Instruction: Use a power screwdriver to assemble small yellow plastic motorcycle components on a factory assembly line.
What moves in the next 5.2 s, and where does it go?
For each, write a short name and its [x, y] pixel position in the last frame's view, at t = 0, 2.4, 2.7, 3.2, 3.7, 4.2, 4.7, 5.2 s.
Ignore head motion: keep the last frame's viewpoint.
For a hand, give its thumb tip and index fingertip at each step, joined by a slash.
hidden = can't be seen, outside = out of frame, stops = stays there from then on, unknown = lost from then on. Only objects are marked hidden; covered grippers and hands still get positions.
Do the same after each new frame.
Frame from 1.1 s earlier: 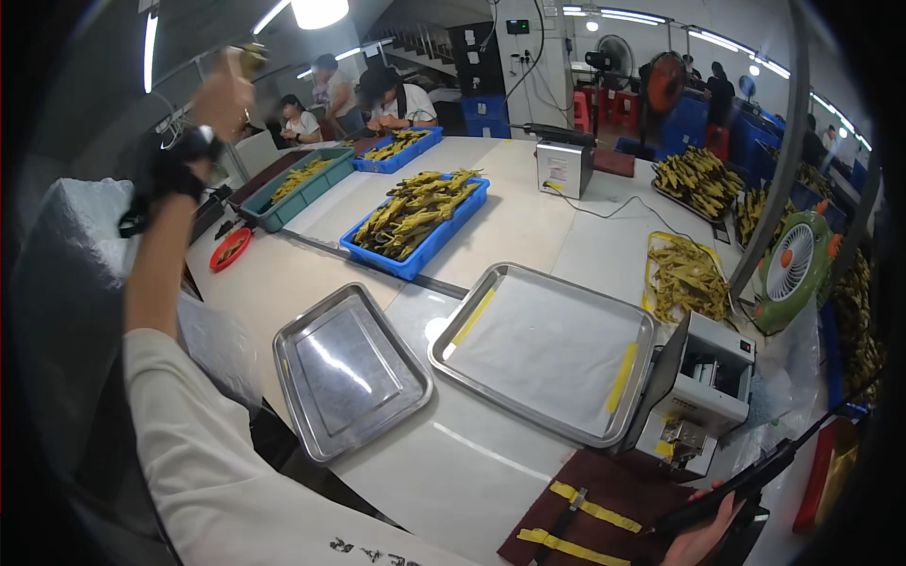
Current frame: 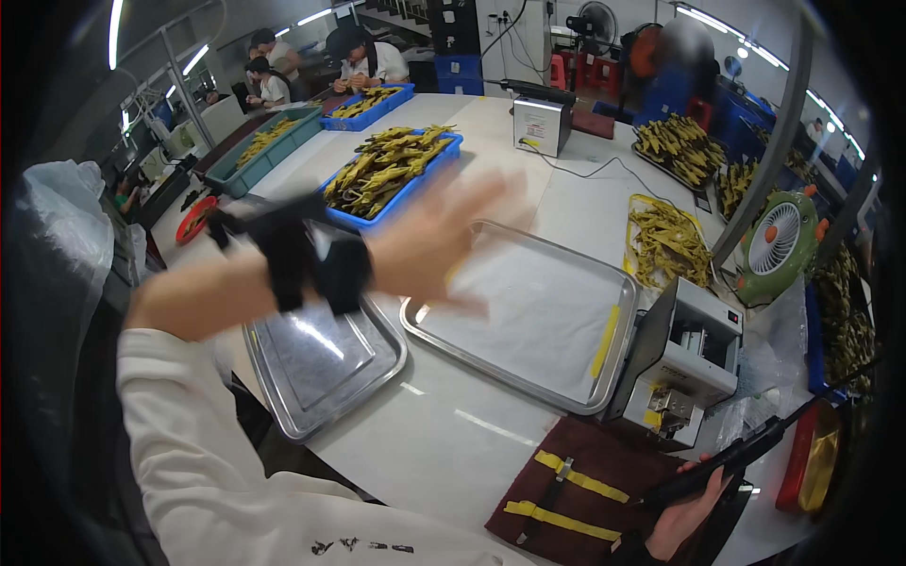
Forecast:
black power screwdriver: [715, 464] [699, 440] [711, 451] [711, 447] [718, 460] stops
paper-lined metal tray with yellow tape: [521, 314] [241, 163] [197, 214] [217, 190] [249, 239] [254, 226] [261, 227] [261, 227]
blue bin of yellow toy motorcycles: [389, 174] [389, 174] [389, 174] [389, 174] [389, 174] [389, 174] [376, 171] [471, 232]
left hand: [480, 307]/[510, 220] [211, 223]/[193, 202] [191, 208]/[190, 216] [218, 210]/[213, 215] [278, 239]/[269, 239] [287, 206]/[274, 197] [332, 219]/[309, 204] [389, 273]/[383, 227]

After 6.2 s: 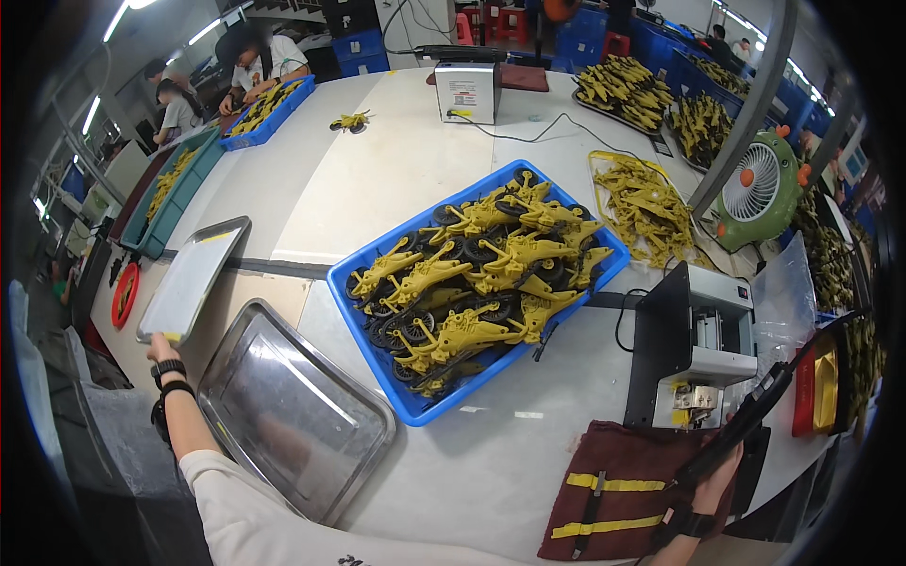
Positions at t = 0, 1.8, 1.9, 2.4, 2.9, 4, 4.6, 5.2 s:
paper-lined metal tray with yellow tape: [191, 280] [371, 156] [377, 172] [304, 172] [224, 225] [332, 151] stops
yellow toy motorcycle: [350, 123] [350, 123] [350, 123] [350, 123] [350, 123] [350, 123] [334, 229] [500, 341]
left hand: [159, 333]/[159, 332] [345, 192]/[355, 173] [347, 214]/[360, 192] [223, 167]/[217, 170] [141, 219]/[144, 213] [358, 224]/[354, 174] [348, 243]/[328, 221] [525, 372]/[499, 272]
right hand: [731, 431]/[731, 417] [730, 438]/[727, 429] [724, 440]/[726, 430] [727, 441]/[724, 432] [723, 439]/[720, 429] [726, 434]/[726, 423] [723, 432]/[719, 423] [760, 454]/[737, 432]

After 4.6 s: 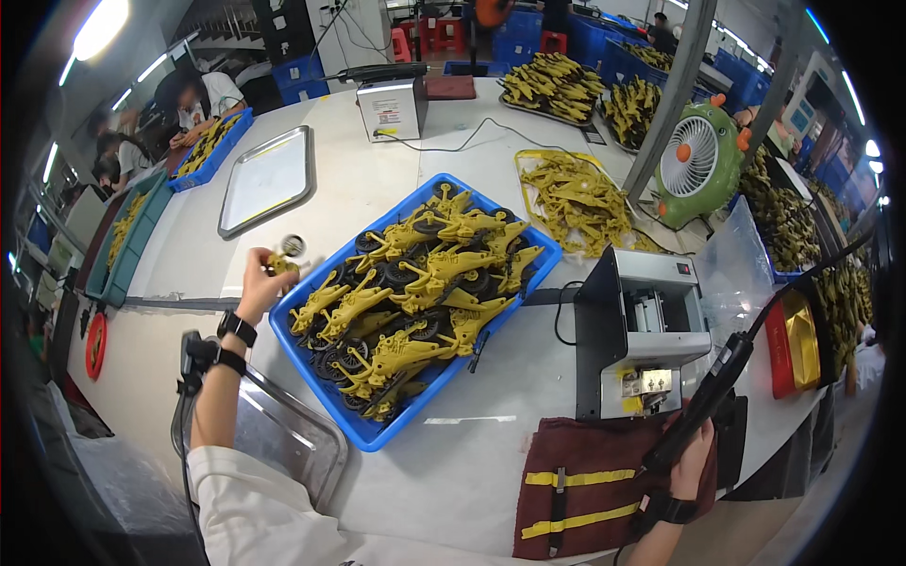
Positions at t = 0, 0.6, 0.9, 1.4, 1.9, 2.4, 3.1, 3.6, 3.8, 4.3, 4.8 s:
black power screwdriver: [701, 403] [708, 417] [701, 394] [717, 429] [718, 431] [721, 436] [721, 386] [690, 501] [686, 518] [682, 516] [674, 507]
yellow toy motorcycle: [282, 260] [437, 365] [534, 472] [586, 493] [577, 492] [582, 489] stops
left hand: [293, 273]/[273, 254] [444, 382]/[408, 289] [522, 482]/[528, 434] [576, 511]/[601, 478] [576, 497]/[581, 465] [576, 511]/[590, 460] [570, 531]/[592, 460] [566, 527]/[595, 459] stops
right hand: [694, 411]/[689, 402] [737, 428]/[709, 409] [675, 426]/[686, 391] [722, 434]/[707, 413] [731, 433]/[725, 395] [745, 436]/[731, 399] [755, 382]/[745, 327] [697, 553]/[734, 432] [684, 564]/[731, 450] [674, 551]/[718, 474] [642, 550]/[696, 471]

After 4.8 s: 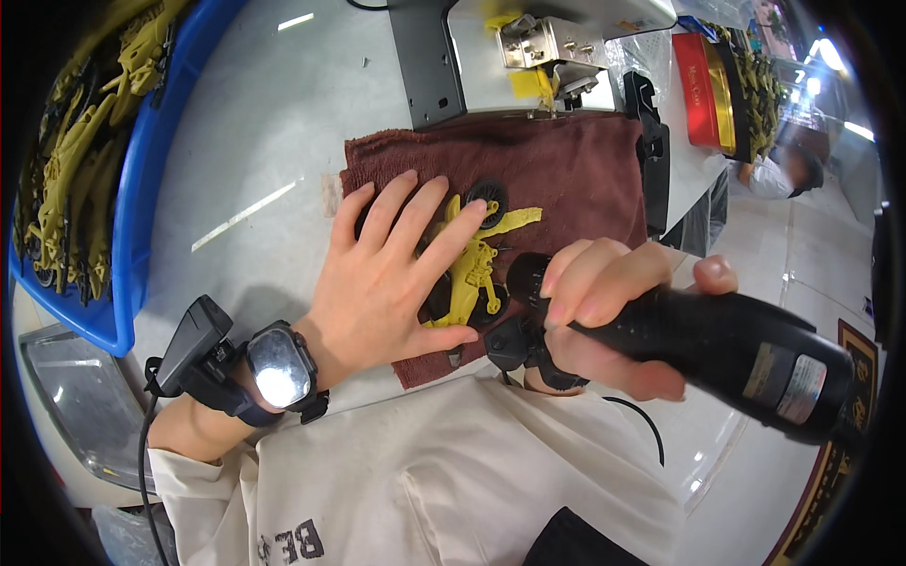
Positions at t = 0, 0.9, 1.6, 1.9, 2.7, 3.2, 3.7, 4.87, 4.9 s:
black power screwdriver: [687, 337] [689, 392] [770, 139] [743, 326] [774, 205] [735, 268] [725, 230] [683, 423] [682, 415]
left hand: [458, 329]/[473, 211] [458, 323]/[458, 198] [468, 333]/[466, 205] [459, 338]/[484, 217] [458, 338]/[471, 218] [460, 338]/[472, 222] [471, 343]/[473, 221] [452, 311]/[462, 206] [450, 311]/[460, 207]
right hand: [631, 420]/[724, 264] [690, 482]/[798, 286] unknown

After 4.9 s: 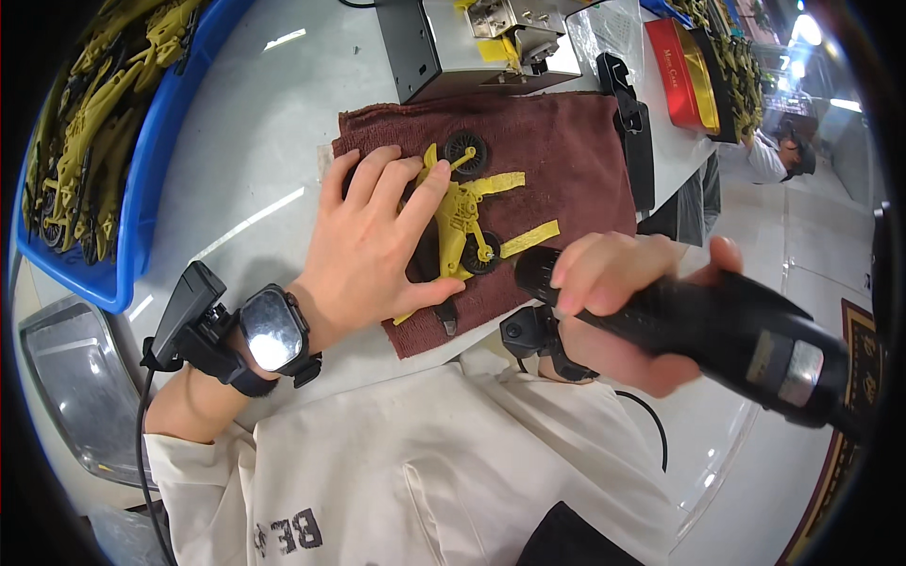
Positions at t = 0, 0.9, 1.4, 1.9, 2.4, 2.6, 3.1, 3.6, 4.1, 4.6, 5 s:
black power screwdriver: [687, 323] [669, 286] [741, 44] [724, 313] [662, 352] [630, 356] [720, 260] [613, 102] stops
yellow toy motorcycle: [456, 211] [460, 212] [461, 220] [465, 213] [454, 202] [456, 203] [455, 204] [441, 203] [93, 408] [96, 454] [96, 454]
left hand: [444, 281]/[446, 172] [445, 284]/[449, 172] [455, 287]/[452, 173] [452, 282]/[454, 159] [445, 274]/[435, 156] [442, 270]/[437, 154] [445, 276]/[446, 148] [426, 298]/[436, 151] [109, 394]/[66, 408] [346, 239]/[343, 236] [404, 167]/[394, 164]
right hand: [693, 388]/[734, 219] [609, 372]/[702, 237] [819, 83]/outside [739, 405]/[773, 197] [657, 443]/[738, 235] [531, 436]/[627, 269] [768, 312]/[764, 198] [647, 276]/[675, 202] [367, 427]/[327, 403] [326, 460]/[265, 416] [487, 359]/[462, 228]

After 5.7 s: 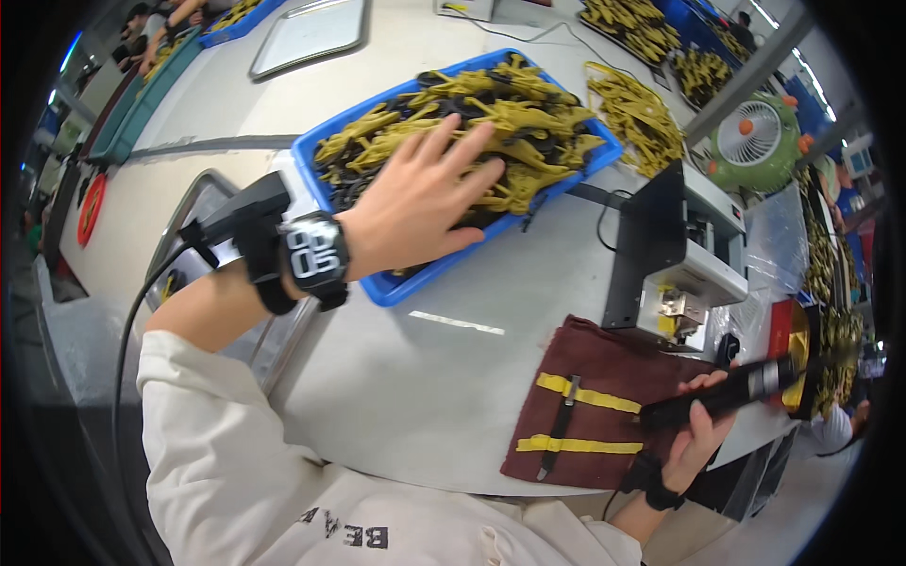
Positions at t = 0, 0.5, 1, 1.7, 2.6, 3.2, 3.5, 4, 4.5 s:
black power screwdriver: [719, 395] [719, 431] [728, 424] [721, 425] [769, 365] [721, 437] [710, 445] [702, 442] [730, 404]
yellow toy motorcycle: [474, 139] [515, 121] [606, 387] [597, 410] stops
left hand: [472, 230]/[499, 162] [504, 138]/[515, 105] [589, 382]/[598, 365] [547, 443]/[559, 438] [555, 405]/[600, 398] [567, 415]/[617, 371] [563, 450]/[611, 375] [560, 449]/[611, 374] [564, 452]/[613, 388]
right hand: [699, 404]/[730, 364] [694, 446]/[727, 392] [720, 434]/[747, 378] [730, 431]/[748, 387] [829, 383]/[806, 293] [730, 527]/[769, 404] [719, 521]/[754, 410] [695, 516]/[740, 420] [751, 486]/[760, 386]

